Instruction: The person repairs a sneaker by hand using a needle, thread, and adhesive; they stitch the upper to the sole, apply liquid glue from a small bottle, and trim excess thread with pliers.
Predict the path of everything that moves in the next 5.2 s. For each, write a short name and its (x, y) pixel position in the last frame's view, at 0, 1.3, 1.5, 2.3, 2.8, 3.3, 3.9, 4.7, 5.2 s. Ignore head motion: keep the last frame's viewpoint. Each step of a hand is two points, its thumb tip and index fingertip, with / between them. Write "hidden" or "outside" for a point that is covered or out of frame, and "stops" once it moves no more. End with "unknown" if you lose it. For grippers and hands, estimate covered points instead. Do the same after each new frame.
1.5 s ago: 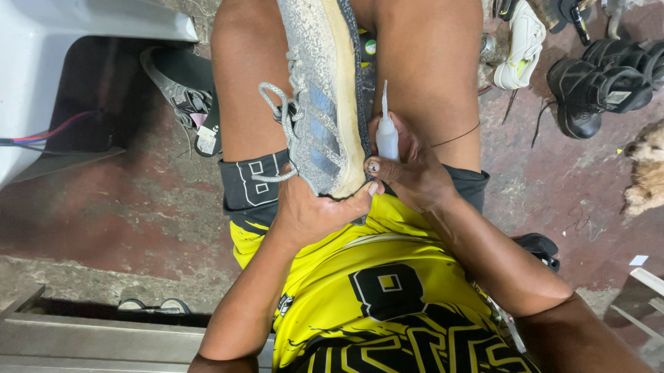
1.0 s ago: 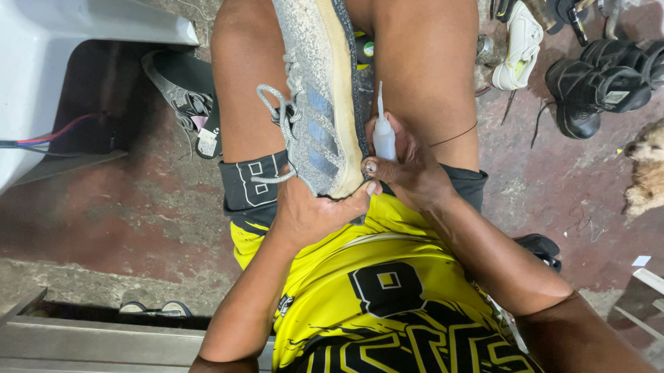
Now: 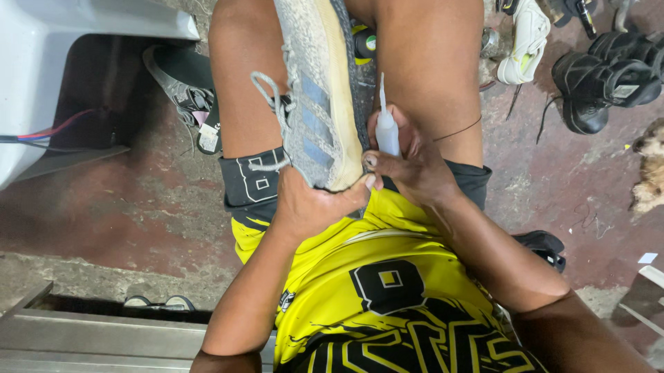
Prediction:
grey knit sneaker with cream midsole: (324, 88) (316, 81) (322, 88) (338, 27) (313, 42) (323, 37) (342, 9) (338, 54) (336, 63)
small white glue bottle: (387, 131) (534, 92) (589, 62) (462, 19) (464, 29) (472, 27) outside stops
left hand: (371, 181)/(359, 159) (349, 175)/(325, 126) (350, 175)/(323, 127) (381, 119)/(366, 102) (355, 115)/(338, 99) (345, 96)/(334, 79) (410, 81)/(388, 79) (402, 119)/(377, 144) (392, 122)/(363, 144)
right hand: (362, 160)/(374, 138) (568, 92)/(525, 74) (600, 59)/(595, 33) (456, 13)/(476, 11) (461, 25)/(482, 20) (462, 31)/(478, 28) (444, 107)/(441, 101) (408, 144)/(399, 129) (405, 147)/(399, 134)

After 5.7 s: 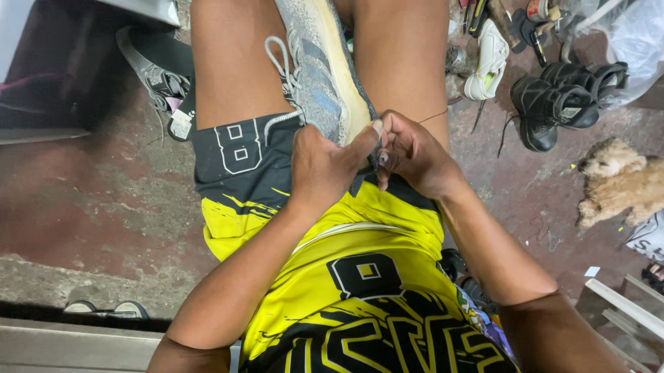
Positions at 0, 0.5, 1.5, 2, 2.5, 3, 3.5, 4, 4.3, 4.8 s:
grey knit sneaker with cream midsole: (327, 67) (329, 73) (338, 84) (336, 84) (338, 83) (336, 85) (340, 86) (337, 86) (344, 76) (344, 50)
left hand: (378, 127)/(355, 150) (375, 131)/(361, 145) (375, 156)/(369, 151) (367, 151)/(359, 143) (370, 153)/(363, 150) (375, 160)/(363, 153) (373, 160)/(363, 150) (359, 150)/(359, 133) (380, 157)/(370, 147) (399, 132)/(370, 148)
right hand: (376, 152)/(380, 146) (375, 162)/(373, 150) (379, 170)/(389, 162) (373, 172)/(382, 157) (369, 174)/(387, 163) (368, 172)/(384, 162) (367, 177)/(380, 162) (364, 171)/(381, 159) (406, 172)/(403, 159) (427, 146)/(414, 138)

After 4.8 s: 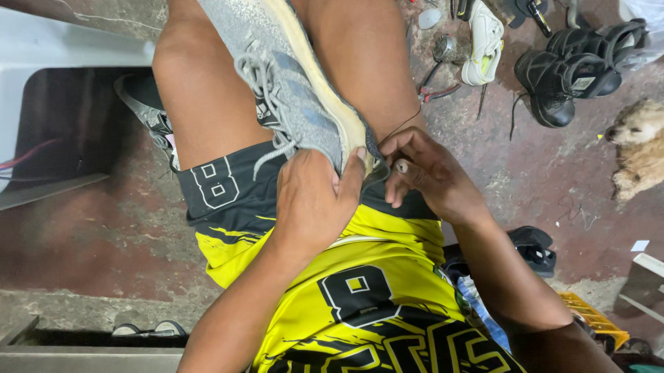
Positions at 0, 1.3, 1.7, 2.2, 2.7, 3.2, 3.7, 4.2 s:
grey knit sneaker with cream midsole: (296, 83) (329, 99) (315, 118) (306, 123) (302, 130) (305, 135) (309, 133) (305, 93)
left hand: (361, 158)/(335, 177) (382, 185)/(353, 194) (347, 170)/(346, 144) (335, 176)/(340, 152) (368, 225)/(345, 191) (349, 206)/(337, 167) (339, 194)/(336, 166) (381, 167)/(365, 181)
right hand: (399, 162)/(387, 154) (409, 181)/(406, 172) (389, 177)/(387, 169) (369, 188)/(386, 178) (353, 204)/(379, 190) (354, 213)/(380, 197) (360, 215)/(381, 200) (422, 162)/(411, 154)

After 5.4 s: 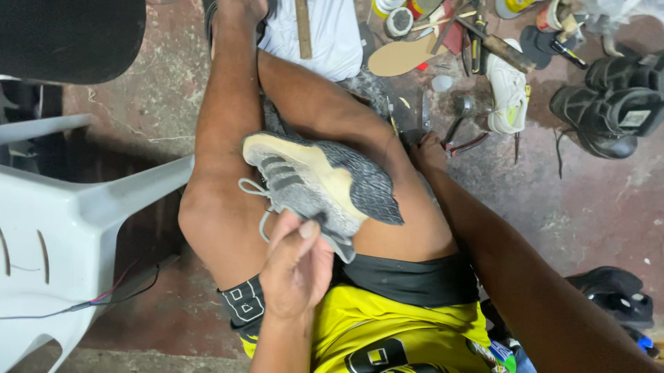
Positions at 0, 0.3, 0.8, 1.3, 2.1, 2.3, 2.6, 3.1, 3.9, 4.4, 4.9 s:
grey knit sneaker with cream midsole: (316, 186) (308, 173) (303, 193) (271, 303) (310, 307) (300, 274) (309, 277) (311, 271) stops
large dark metal scissors: (424, 122) (418, 122) (421, 140) (506, 291) (429, 300) (445, 315) (477, 303) (433, 310) (437, 293) (432, 286) (432, 282)
left hand: (306, 228)/(323, 182) (312, 219)/(323, 170) (310, 244)/(319, 181) (353, 363)/(343, 315) (310, 286)/(295, 226) (350, 266)/(349, 211) (336, 252)/(330, 212) (326, 249)/(316, 211) (328, 246)/(323, 209) (325, 247)/(323, 209) (330, 243)/(327, 211)
right hand: (409, 140)/(426, 133) (419, 144)/(431, 140) (414, 152)/(413, 150) (445, 252)/(446, 222) (410, 236)/(409, 230) (408, 239)/(407, 233) (430, 275)/(450, 276) (424, 309)/(461, 303) (437, 295)/(475, 283) (441, 291)/(477, 279) (432, 291)/(467, 275)

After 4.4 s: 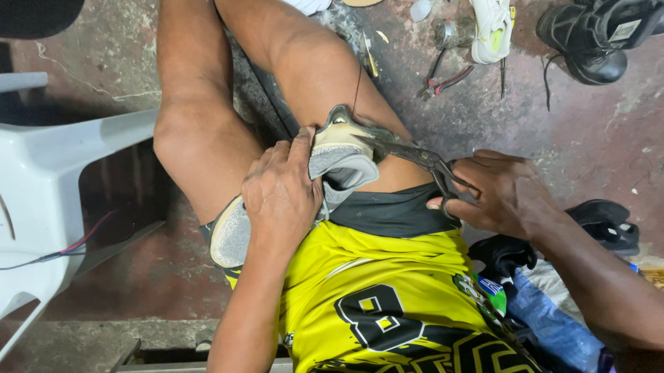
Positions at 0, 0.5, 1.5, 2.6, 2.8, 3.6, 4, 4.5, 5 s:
grey knit sneaker with cream midsole: (296, 186) (297, 189) (298, 189) (303, 189) (303, 191) (304, 195) (303, 200) stops
large dark metal scissors: (415, 155) (412, 153) (403, 146) (402, 140) (407, 140) (411, 135) (405, 136) (413, 133) (405, 137)
left hand: (313, 168)/(307, 125) (317, 161)/(311, 126) (316, 178)/(313, 127) (319, 173)/(318, 125) (319, 172)/(318, 126) (328, 173)/(328, 129) (327, 170)/(326, 136) (328, 172)/(329, 137) (334, 179)/(335, 145)
right hand: (436, 206)/(471, 189) (427, 208)/(462, 188) (416, 202)/(454, 182) (422, 201)/(456, 181) (428, 197)/(465, 183) (437, 193)/(472, 171) (447, 193)/(483, 162) (453, 187)/(479, 159) (461, 183)/(476, 150)

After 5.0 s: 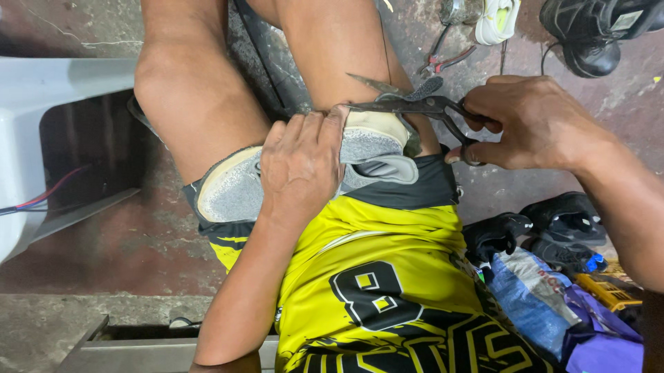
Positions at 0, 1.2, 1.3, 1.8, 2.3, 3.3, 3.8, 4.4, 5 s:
grey knit sneaker with cream midsole: (306, 166) (306, 171) (305, 170) (309, 171) (330, 187) (334, 148) (312, 156) (291, 129) (288, 126)
large dark metal scissors: (411, 106) (411, 109) (416, 108) (489, 34) (420, 91) hidden hidden hidden hidden
left hand: (337, 143)/(340, 105) (341, 155)/(350, 111) (341, 159)/(349, 113) (336, 167)/(345, 114) (345, 189)/(342, 135) (346, 177)/(358, 132) (328, 227)/(325, 204) (396, 223)/(315, 175) (362, 192)/(305, 167)
right hand: (464, 156)/(483, 122) (464, 155)/(476, 115) (468, 153)/(480, 114) (481, 100)/(483, 92) (423, 105)/(436, 104) (438, 166)/(375, 135) (420, 183)/(368, 143) (367, 196)/(347, 134) (356, 188)/(343, 137)

